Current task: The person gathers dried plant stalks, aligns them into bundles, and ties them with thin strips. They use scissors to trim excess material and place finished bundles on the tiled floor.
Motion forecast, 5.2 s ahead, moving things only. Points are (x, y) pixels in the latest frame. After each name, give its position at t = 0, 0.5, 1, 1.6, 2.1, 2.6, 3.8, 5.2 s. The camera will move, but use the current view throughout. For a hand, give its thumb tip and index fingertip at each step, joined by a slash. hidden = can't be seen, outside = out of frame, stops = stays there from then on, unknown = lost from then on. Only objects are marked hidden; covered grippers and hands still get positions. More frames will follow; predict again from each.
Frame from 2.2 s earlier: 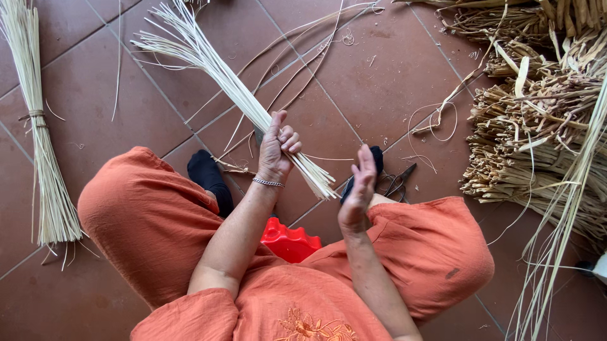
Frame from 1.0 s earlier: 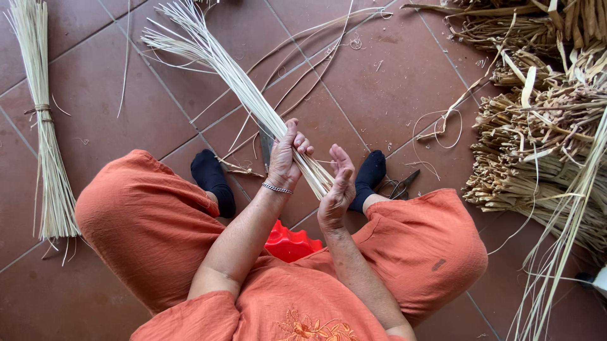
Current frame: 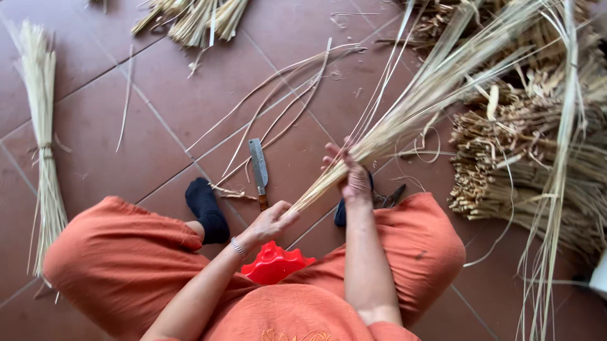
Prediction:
bundle of pale split stalks: (398, 123) (402, 151) (372, 166) (362, 158) (304, 157) (164, 152) (289, 84) (215, 42)
thin tan tying strip: (231, 193) (231, 193) (231, 193) (231, 193) (231, 193) (231, 193) (292, 108) (291, 86)
left hand: (295, 215)/(292, 216) (271, 213)/(269, 216) (266, 192)/(266, 155) (260, 132)/(265, 142) (296, 184)/(294, 116) (179, 149)/(174, 144) (288, 101)/(281, 106) (226, 44)/(219, 53)
right hand: (343, 149)/(342, 137) (387, 152)/(379, 134) (385, 153)/(366, 169) (385, 141)/(363, 160) (343, 131)/(315, 143) (235, 194)/(236, 184) (301, 111)/(295, 105) (349, 120)/(352, 120)

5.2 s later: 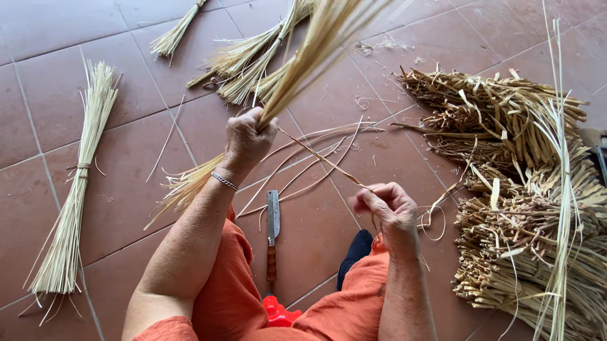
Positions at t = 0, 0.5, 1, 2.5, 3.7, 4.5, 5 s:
bundle of pale split stalks: (267, 116) (347, 162) (360, 179) (339, 215) (349, 180) (363, 180) (348, 184)
thin tan tying strip: (327, 162) (351, 170) (360, 148) hidden (343, 203) (330, 147) (329, 166)
left hand: (276, 118)/(268, 124) (334, 163)/(335, 174) (358, 176)/(366, 173) (339, 220)/(344, 214) (339, 186)/(344, 177) (343, 163)/(340, 164) (321, 149)/(319, 168)
right hand: (368, 195)/(370, 195) (365, 179)/(369, 166) (361, 179)/(356, 175) (342, 194)/(351, 196) (352, 192)/(339, 203) (355, 184)/(350, 175) (334, 181)/(334, 178)

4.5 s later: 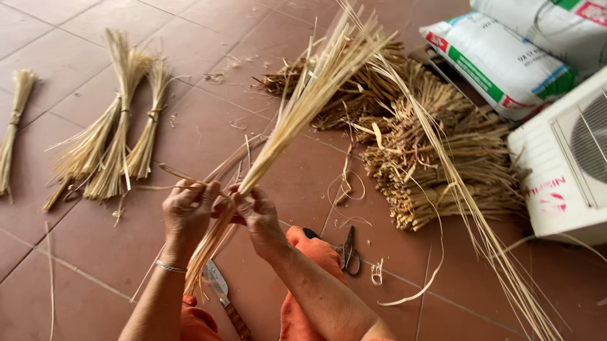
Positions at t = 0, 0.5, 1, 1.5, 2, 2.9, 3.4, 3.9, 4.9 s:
bundle of pale split stalks: (245, 189) (239, 200) (245, 204) (248, 205) (247, 210) (242, 207) (230, 215) (242, 200) (293, 288)
thin tan tying strip: (194, 181) (207, 196) (216, 218) (233, 237) (233, 238) (228, 217) (224, 223) (241, 201) (295, 287)
dark metal scissors: (348, 253) (348, 253) (348, 253) (348, 253) (348, 253) (348, 253) (348, 253) (348, 253) (326, 310)
left hand: (217, 186)/(217, 188) (194, 186)/(204, 203) (212, 222)/(204, 207) (221, 252)/(223, 247) (226, 254)/(223, 247) (220, 214)/(217, 212) (217, 223)/(219, 231) (232, 245)/(230, 238) (250, 292)/(255, 281)
right hand: (239, 197)/(232, 191) (223, 205)/(222, 203) (232, 215)/(230, 212) (235, 216)/(234, 209) (234, 218)/(235, 213) (236, 219)/(232, 207) (231, 230)/(222, 216) (258, 201)/(254, 193) (324, 310)/(330, 300)

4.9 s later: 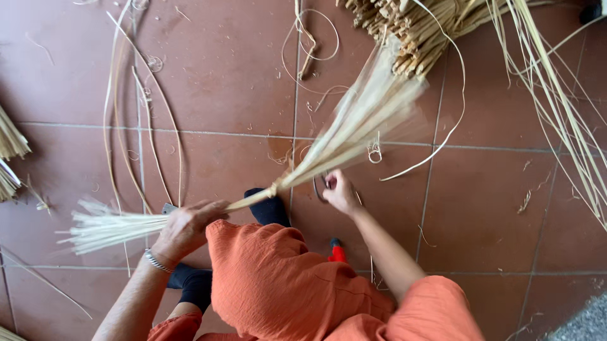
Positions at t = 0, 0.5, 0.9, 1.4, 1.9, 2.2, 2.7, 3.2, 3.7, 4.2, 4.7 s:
bundle of pale split stalks: (273, 190) (204, 137) (191, 168) (149, 146) (213, 171) (107, 130) (176, 56) (242, 35) (283, 27) (272, 61) (280, 1)
thin tan tying strip: (276, 189) (209, 133) (196, 164) (152, 143) (219, 167) (106, 125) (171, 49) (240, 29) (281, 20) (269, 57) outside
dark metal scissors: (322, 187) (340, 226) (356, 211) (381, 213) (334, 182) (325, 161) (228, 142) stops
few long thin pale strips: (140, 118) (140, 118) (140, 118) (140, 118) (140, 118) (140, 118) (140, 118) (142, 159) (120, 155) (150, 128) (27, 192)
left hand: (225, 218)/(226, 203) (177, 143)/(168, 158) (164, 193)/(156, 198) (130, 162)/(118, 179) (193, 179)/(181, 187) (113, 171)/(107, 174) (212, 111)/(206, 98) (168, 170)/(155, 188) (142, 168)/(143, 171) (201, 175)/(193, 174) (99, 181)/(97, 181)
right hand: (320, 185)/(325, 172) (341, 234)/(347, 227) (360, 223)/(368, 218) (381, 220)/(391, 216) (342, 188)/(350, 183) (334, 167)/(344, 160) (237, 180)/(233, 141) (283, 123)/(283, 123) (294, 138)/(294, 135) (301, 154)/(302, 151) (300, 136)/(299, 124)

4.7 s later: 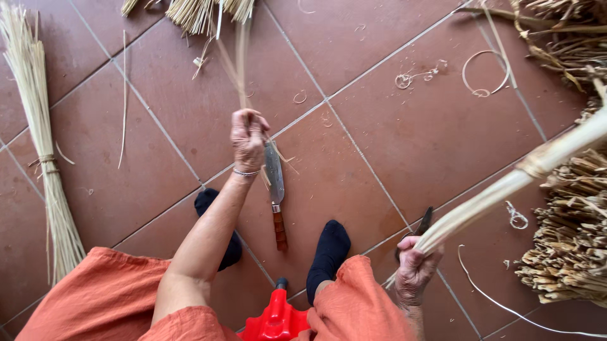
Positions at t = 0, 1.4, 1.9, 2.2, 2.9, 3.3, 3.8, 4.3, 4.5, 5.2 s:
bundle of pale split stalks: (526, 172) (390, 90) (391, 103) (410, 117) (403, 113) (400, 115) (401, 115) (398, 114) (399, 112) (405, 115)
thin tan tying strip: (531, 169) (391, 77) (392, 93) (412, 109) (405, 105) (402, 107) (404, 107) (400, 106) (401, 104) (406, 108)
few long thin pale strips: (242, 90) (290, 99) (314, 109) (309, 109) (302, 108) (305, 109) (312, 113) (310, 114) (312, 115) (315, 112)
left hand: (259, 111)/(258, 110) (304, 121)/(310, 116) (329, 144)/(337, 141) (322, 133)/(330, 131) (315, 132)/(322, 131) (315, 134)/(324, 131) (322, 141)/(331, 138) (318, 141)/(327, 138) (320, 144)/(328, 140) (328, 153)/(336, 155)
right hand: (419, 250)/(422, 237) (356, 187)/(358, 179) (343, 195)/(345, 195) (368, 189)/(357, 192) (351, 189)/(346, 188) (337, 201)/(342, 197) (344, 200)/(345, 191) (340, 204)/(340, 202) stops

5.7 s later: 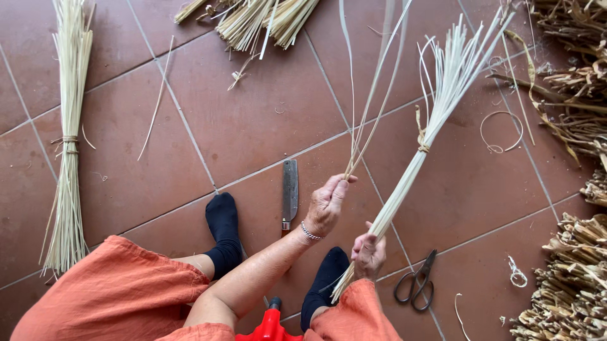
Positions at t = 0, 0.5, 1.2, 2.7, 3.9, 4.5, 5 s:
bundle of pale split stalks: (421, 153) (424, 136) (347, 123) (407, 108) outside stops
thin tan tying strip: (423, 147) (425, 132) (345, 120) (408, 106) outside outside hidden
few long thin pale strips: (365, 109) (309, 89) (135, 43) (56, 49) (107, 62) (327, 68) (323, 101)
left hand: (344, 185)/(351, 180) (302, 181)/(307, 181) (130, 112)/(141, 105) (104, 129)/(112, 121) (138, 187)/(155, 172) (238, 192)/(250, 190) (251, 196)/(255, 198)
right hand: (371, 234)/(368, 224) (394, 230)/(398, 220) (374, 216)/(378, 197) (395, 205)/(392, 196) (260, 40)/(259, 26) (249, 159)/(246, 150) (276, 159)/(274, 155)

